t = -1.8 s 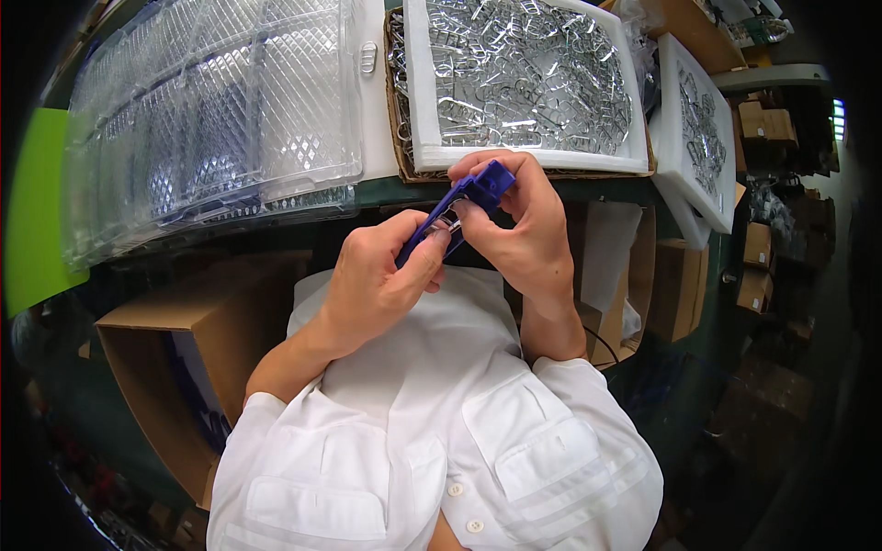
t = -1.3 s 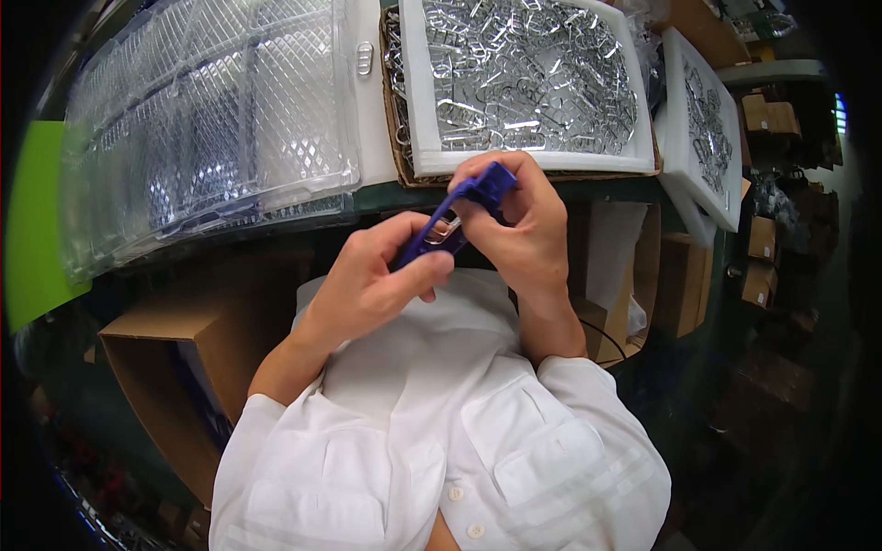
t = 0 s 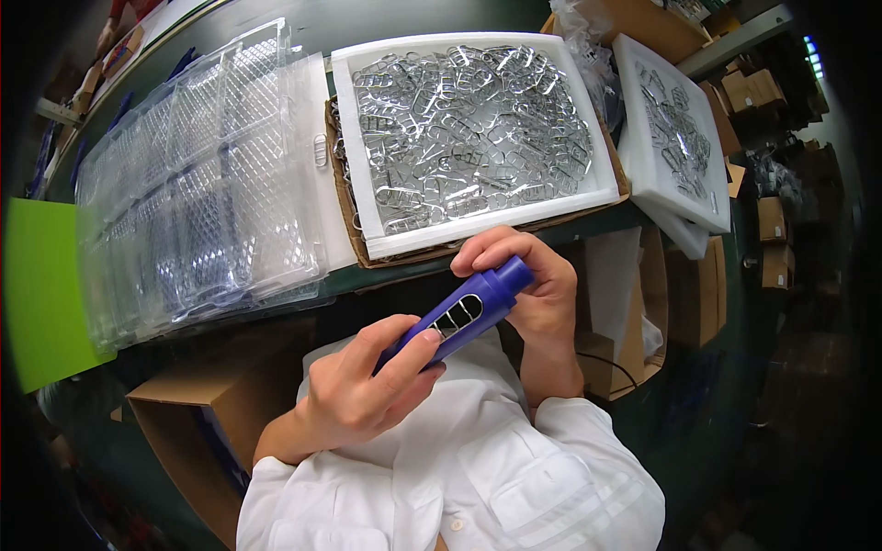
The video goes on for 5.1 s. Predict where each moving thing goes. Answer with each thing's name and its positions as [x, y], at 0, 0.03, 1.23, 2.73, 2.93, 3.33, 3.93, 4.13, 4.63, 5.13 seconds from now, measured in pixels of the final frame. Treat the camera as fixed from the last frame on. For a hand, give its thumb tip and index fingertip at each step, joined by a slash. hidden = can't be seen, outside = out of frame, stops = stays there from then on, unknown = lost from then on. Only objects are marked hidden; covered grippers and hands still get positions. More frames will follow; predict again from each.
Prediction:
blue plastic housing: [458, 314] [459, 314] outside [175, 52] stops
chrome button trim: [455, 317] [456, 316] outside hidden hidden hidden hidden hidden hidden hidden
blue plastic housing: hidden hidden hidden hidden hidden hidden hidden [171, 449] [350, 328] [389, 320]
chrome button trim: hidden hidden hidden hidden hidden hidden [543, 156] [494, 189] [408, 304] [382, 318]
left hand: [424, 366]/[433, 334] [424, 365]/[433, 334] [278, 21]/[267, 2] [246, 398]/[239, 394] [252, 396]/[242, 391] [233, 410]/[220, 396] [224, 412]/[219, 390] [177, 453]/[160, 439] [315, 335]/[357, 305] [386, 349]/[404, 300]
right hand: [480, 294]/[478, 263] [482, 295]/[478, 263] [510, 245]/[502, 195] [552, 98]/[548, 90] [562, 116]/[560, 100] [572, 126]/[570, 107] [570, 154]/[571, 136] [521, 172]/[520, 158] [431, 277]/[436, 263] [417, 292]/[417, 288]

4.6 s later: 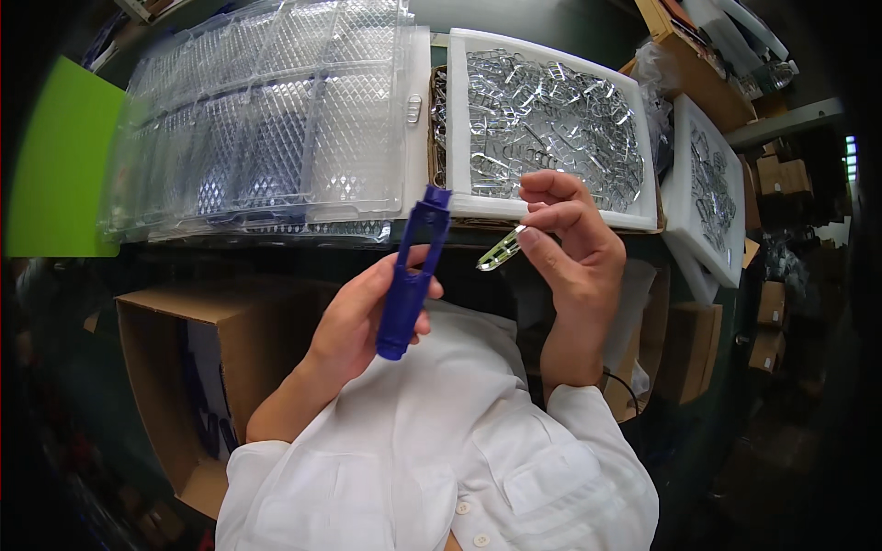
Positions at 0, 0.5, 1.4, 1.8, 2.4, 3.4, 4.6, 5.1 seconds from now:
blue plastic housing: [412, 273] [467, 288] [461, 289] [460, 294] [465, 291] outside stops
chrome button trim: [502, 249] [464, 262] [456, 283] [475, 270] [505, 270] outside hidden hidden
left hand: [377, 270]/[419, 256] [438, 304]/[464, 263] [450, 288]/[464, 289] [450, 284]/[478, 272] [462, 318]/[463, 256] outside [193, 325]/[192, 322] [190, 330]/[184, 319]
right hand: [517, 235]/[527, 223] [489, 252]/[494, 246] [463, 272]/[467, 252] [488, 257]/[492, 232] [524, 281]/[532, 216] [575, 172]/[576, 158] [603, 173]/[605, 157] [596, 190]/[598, 178]

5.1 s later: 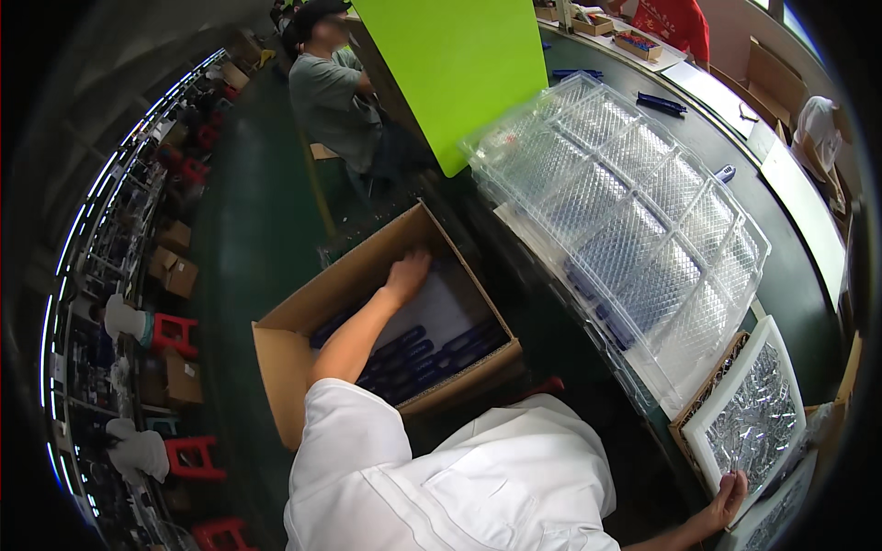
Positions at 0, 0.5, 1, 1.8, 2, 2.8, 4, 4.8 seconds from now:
blue plastic housing: hidden hidden [400, 290] [660, 463] [657, 461] [654, 460] [677, 493] [683, 492]
chrome button trim: hidden hidden [697, 463] [664, 469] [658, 461] [649, 461] [681, 496] [682, 497]
left hand: [420, 273]/[424, 262] [433, 291]/[417, 291] [398, 300]/[400, 286] [632, 461]/[648, 461] [627, 460]/[646, 454] [641, 461]/[649, 458] [643, 499]/[683, 476] [639, 497]/[675, 490]
right hand: [732, 478]/[739, 472] [732, 479]/[740, 470] [705, 468]/[717, 462] [677, 471]/[686, 467] [672, 466]/[678, 467] [659, 460]/[676, 452] [682, 491]/[706, 481] [692, 488]/[717, 470]

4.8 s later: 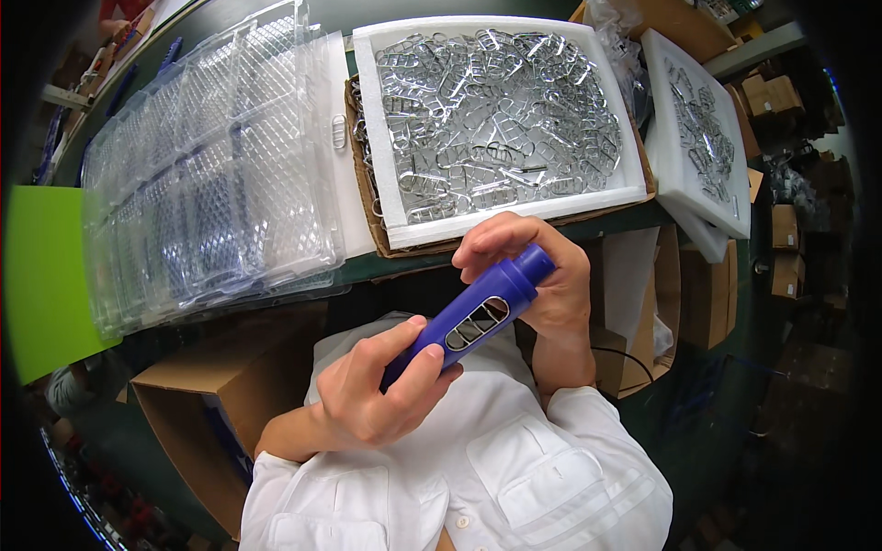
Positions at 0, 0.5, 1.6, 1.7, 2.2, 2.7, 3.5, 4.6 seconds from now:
blue plastic housing: [469, 317] [466, 314] [214, 41] [214, 41] [214, 41] [214, 41] [214, 41] hidden
blue plastic housing: hidden hidden hidden hidden [221, 414] [228, 410] [236, 429] [426, 304]
left hand: [442, 364]/[435, 348] [442, 355]/[441, 342] [78, 211]/[83, 181] [76, 319]/[73, 296] [234, 429]/[224, 427] [242, 414]/[225, 409] [221, 432]/[226, 429] [406, 337]/[429, 300]
right hand: [476, 298]/[477, 244] [470, 296]/[468, 247] [566, 136]/[565, 121] [523, 117]/[519, 98] [556, 81]/[554, 70] [561, 109]/[558, 101] [547, 188]/[548, 169] [446, 290]/[450, 284]

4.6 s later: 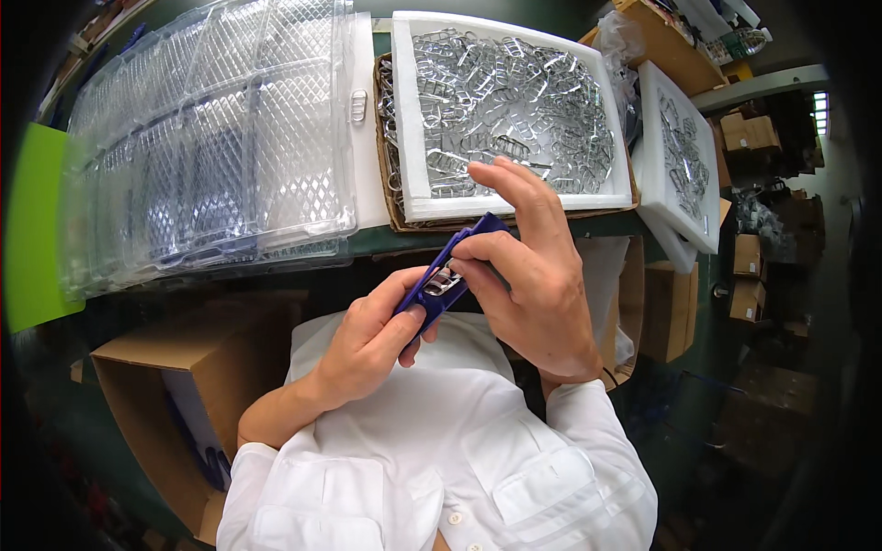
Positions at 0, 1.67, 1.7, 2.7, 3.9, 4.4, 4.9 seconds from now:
blue plastic housing: [444, 275] [464, 316] [465, 314] [474, 293] hidden hidden hidden
chrome button trim: [442, 281] [474, 310] [475, 309] [484, 292] hidden hidden hidden
left hand: [415, 310]/[438, 276] [439, 354]/[434, 287] [441, 354]/[435, 288] [445, 338]/[454, 311] [131, 401]/[129, 391] [226, 415]/[210, 405] [193, 377]/[185, 378]
right hand: [470, 261]/[479, 252] [481, 299]/[516, 277] [481, 298]/[517, 276] [484, 260]/[516, 237] [535, 129]/[536, 109] [570, 93]/[568, 89] [577, 117]/[576, 105]

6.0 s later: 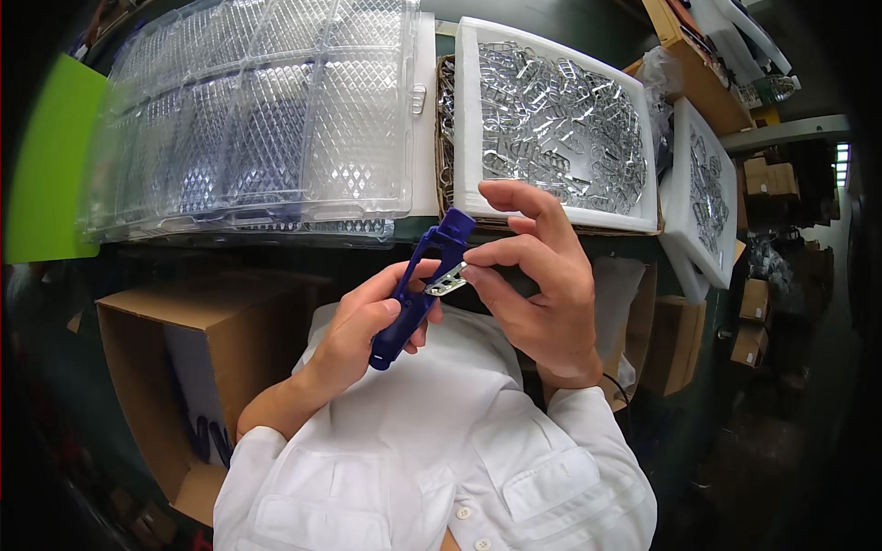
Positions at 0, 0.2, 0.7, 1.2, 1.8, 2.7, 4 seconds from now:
blue plastic housing: [419, 289] [435, 286] [430, 270] [452, 266] [452, 258] [451, 246] [471, 288]
chrome button trim: [448, 280] [435, 286] [432, 275] [446, 276] [444, 264] [443, 250] hidden
left hand: [394, 307]/[433, 265] [407, 318]/[441, 269] [428, 289]/[432, 284] [439, 281]/[435, 300] [436, 275]/[433, 287] [423, 260]/[423, 257] [428, 331]/[446, 278]
right hand: [471, 270]/[479, 256] [458, 271]/[467, 263] [452, 258]/[466, 245] [453, 260]/[464, 237] [453, 257]/[461, 228] [448, 248]/[455, 223] [486, 279]/[498, 248]

